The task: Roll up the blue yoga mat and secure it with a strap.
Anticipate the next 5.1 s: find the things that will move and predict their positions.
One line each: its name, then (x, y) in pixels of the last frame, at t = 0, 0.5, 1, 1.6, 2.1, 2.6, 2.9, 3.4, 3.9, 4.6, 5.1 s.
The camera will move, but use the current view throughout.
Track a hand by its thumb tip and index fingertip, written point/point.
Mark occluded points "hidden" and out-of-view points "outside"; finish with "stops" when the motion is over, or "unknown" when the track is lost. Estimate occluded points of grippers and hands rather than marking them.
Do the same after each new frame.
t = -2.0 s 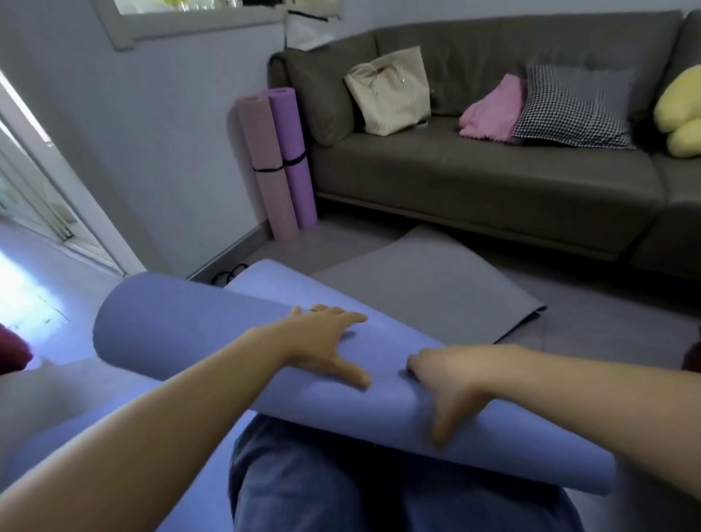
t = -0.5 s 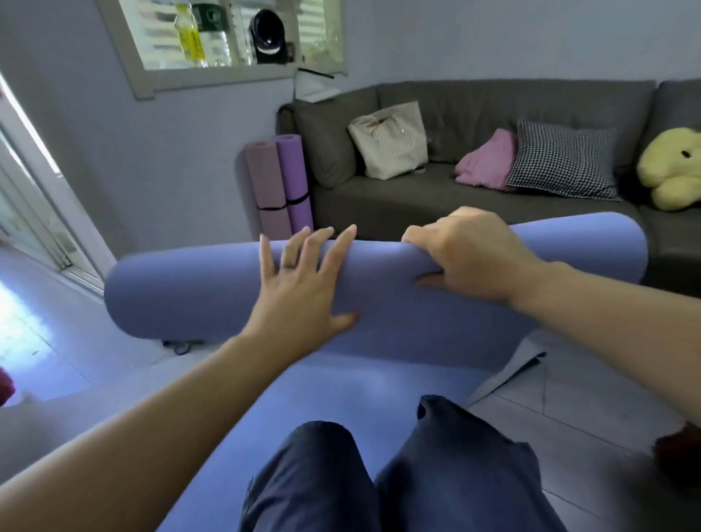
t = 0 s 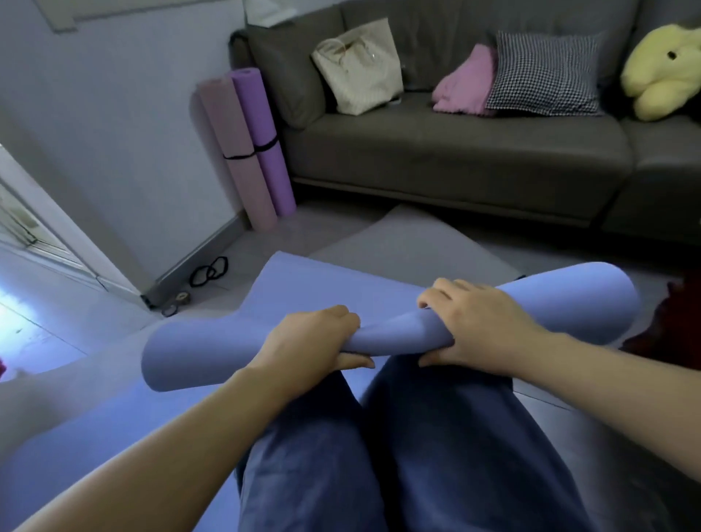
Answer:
blue yoga mat: (383, 332) (402, 363) (404, 387) (406, 388) (398, 385) (403, 384) (403, 391) (405, 393) (404, 394) (402, 391) (390, 374)
left hand: (377, 351)/(344, 333) (400, 384)/(358, 367) (375, 398)/(380, 385) (362, 396)/(374, 376) (371, 398)/(377, 376) (363, 402)/(378, 384) (363, 421)/(375, 402) (362, 421)/(375, 404) (374, 421)/(380, 396) (372, 420)/(377, 393) (363, 399)/(366, 361)
right hand: (419, 361)/(422, 308) (423, 398)/(446, 362) (431, 408)/(448, 378) (448, 400)/(456, 399) (420, 390)/(428, 378) (444, 412)/(471, 390) (476, 439)/(494, 408) (496, 429)/(486, 406) (482, 411)/(466, 394) (421, 416)/(426, 368) (415, 403)/(411, 353)

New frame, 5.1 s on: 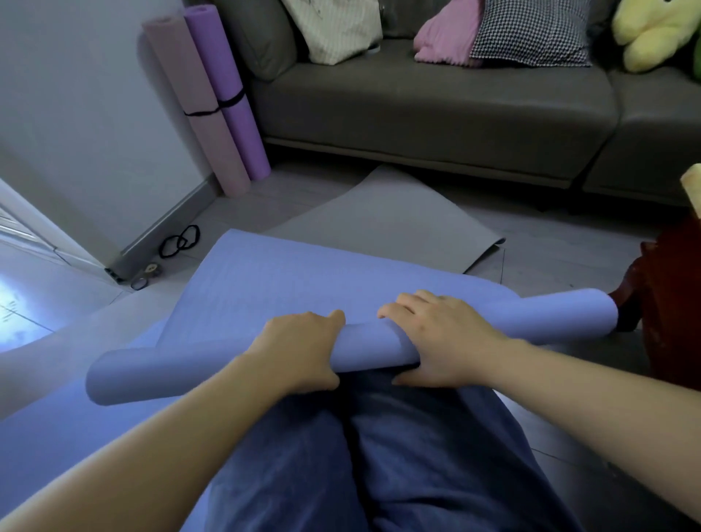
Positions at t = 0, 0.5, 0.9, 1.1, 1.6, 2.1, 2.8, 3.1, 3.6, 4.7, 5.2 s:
blue yoga mat: (361, 346) (364, 374) (365, 369) (359, 356) (374, 371) (371, 380) (369, 375) (364, 362) (348, 372) (353, 366) (352, 377)
left hand: (333, 371)/(337, 333) (334, 412)/(350, 388) (334, 413)/(338, 363) (351, 385)/(357, 341) (369, 412)/(373, 385) (340, 401)/(351, 350) (364, 394)/(359, 337) (354, 389)/(353, 352) (331, 410)/(324, 356) (335, 406)/(341, 346) (335, 411)/(339, 339)
right hand: (387, 374)/(384, 323) (396, 416)/(397, 362) (370, 390)/(374, 342) (376, 387)/(364, 328) (397, 406)/(382, 362) (389, 410)/(375, 356) (383, 406)/(372, 362) (398, 399)/(379, 329) (381, 405)/(368, 362) (377, 392)/(360, 343) (380, 402)/(355, 351)

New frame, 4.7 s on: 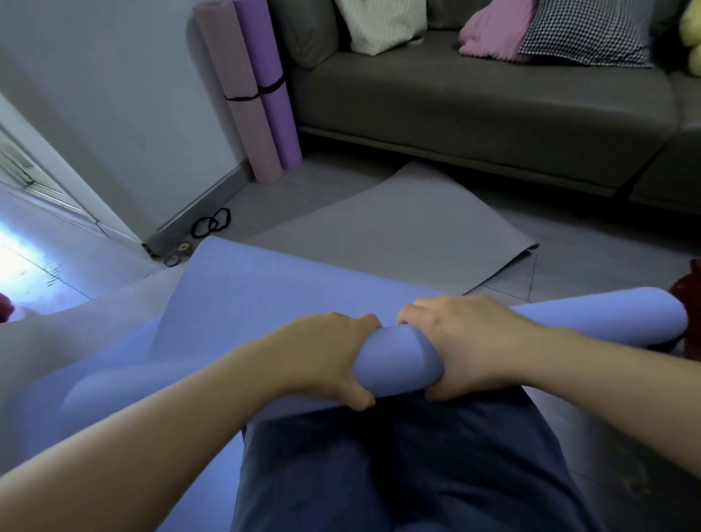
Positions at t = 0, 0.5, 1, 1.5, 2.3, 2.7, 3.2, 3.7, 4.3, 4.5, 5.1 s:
blue yoga mat: (389, 358) (386, 368) (371, 385) (388, 358) (387, 350) (380, 338) (382, 364) (378, 378) (387, 357) (396, 360) (392, 333)
left hand: (370, 394)/(378, 336) (368, 399)/(374, 329) (354, 422)/(375, 353) (359, 393)/(378, 316) (378, 377)/(388, 320) (337, 379)/(351, 310) (363, 402)/(374, 336) (359, 406)/(369, 354) (373, 383)/(383, 305) (377, 378)/(390, 320) (369, 367)/(383, 292)
right hand: (412, 384)/(397, 336) (413, 395)/(390, 343) (400, 419)/(384, 370) (405, 392)/(380, 324) (404, 383)/(387, 319) (397, 373)/(378, 309) (423, 402)/(396, 345) (420, 425)/(384, 332) (429, 389)/(402, 357) (430, 389)/(409, 336) (423, 373)/(399, 314)

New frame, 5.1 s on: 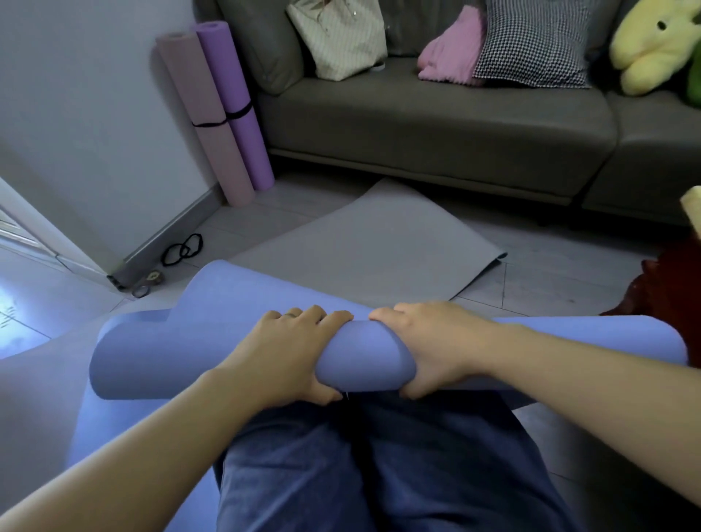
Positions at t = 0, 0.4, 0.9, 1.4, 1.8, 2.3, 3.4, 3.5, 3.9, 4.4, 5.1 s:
blue yoga mat: (368, 355) (363, 411) (368, 388) (356, 368) (376, 368) (378, 374) (365, 381) (366, 392) (372, 371) (354, 349) (361, 388)
left hand: (347, 393)/(357, 315) (343, 445)/(352, 386) (343, 396)/(341, 357) (331, 412)/(330, 333) (360, 399)/(365, 338) (365, 376)/(360, 360) (351, 415)/(359, 349) (351, 422)/(362, 362) (355, 368)/(359, 324) (344, 381)/(345, 306) (345, 387)/(347, 355)
right hand: (401, 394)/(374, 335) (410, 441)/(374, 400) (396, 433)/(370, 352) (381, 411)/(350, 329) (419, 406)/(390, 359) (409, 436)/(384, 327) (395, 414)/(375, 373) (388, 424)/(371, 379) (390, 419)/(360, 321) (376, 395)/(347, 302) (397, 427)/(351, 375)

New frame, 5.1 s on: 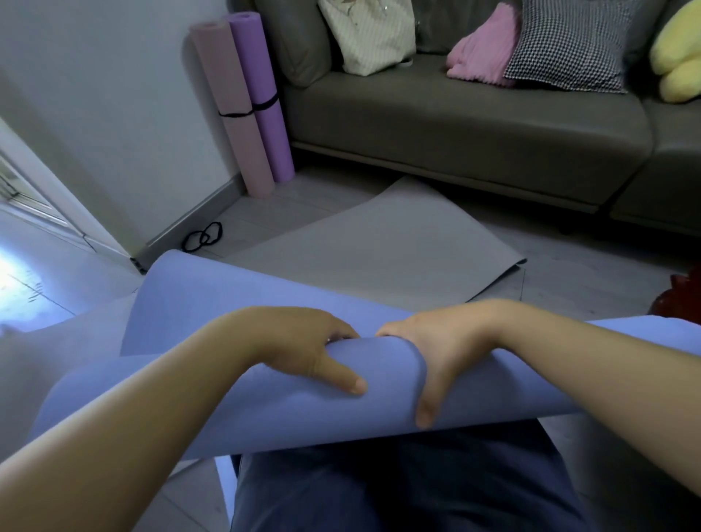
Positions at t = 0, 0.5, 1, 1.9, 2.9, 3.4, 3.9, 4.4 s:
blue yoga mat: (383, 384) (371, 361) (379, 354) (384, 338) (362, 365) (296, 356) (232, 362) (164, 410)
left hand: (369, 382)/(370, 351) (359, 396)/(368, 308) (360, 397)/(373, 296) (352, 384)/(355, 292) (341, 371)/(347, 341) (302, 408)/(287, 300) (221, 379)/(219, 312) (166, 457)/(139, 348)
right hand: (419, 425)/(373, 371) (400, 401)/(366, 306) (413, 389)/(384, 334) (398, 381)/(375, 301) (393, 421)/(352, 310) (336, 382)/(285, 335) (271, 403)/(204, 317) (201, 422)/(155, 363)

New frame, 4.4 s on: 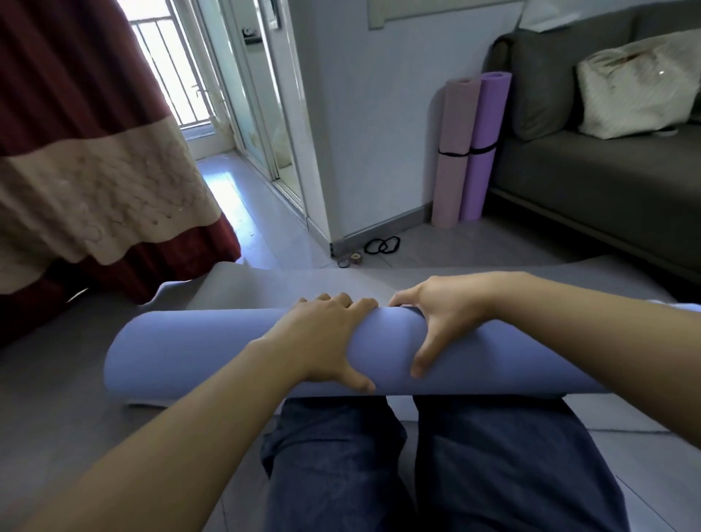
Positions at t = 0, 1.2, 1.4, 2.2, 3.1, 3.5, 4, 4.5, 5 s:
blue yoga mat: (383, 351) (405, 328) (413, 322) (406, 327) (408, 339) (402, 324) (402, 335) (405, 317) (407, 335)
left hand: (377, 382)/(380, 303) (391, 334)/(394, 298) (402, 329)/(404, 298) (412, 353)/(400, 281) (423, 315)/(414, 306) (393, 364)/(392, 284) (398, 351)/(408, 299) (392, 351)/(395, 274) (395, 349)/(409, 303)
right hand: (411, 372)/(383, 318) (420, 371)/(400, 283) (425, 356)/(408, 282) (429, 341)/(403, 291) (421, 377)/(405, 297) (411, 356)/(403, 302) (419, 346)/(401, 295) (422, 349)/(409, 292) (430, 343)/(407, 295)

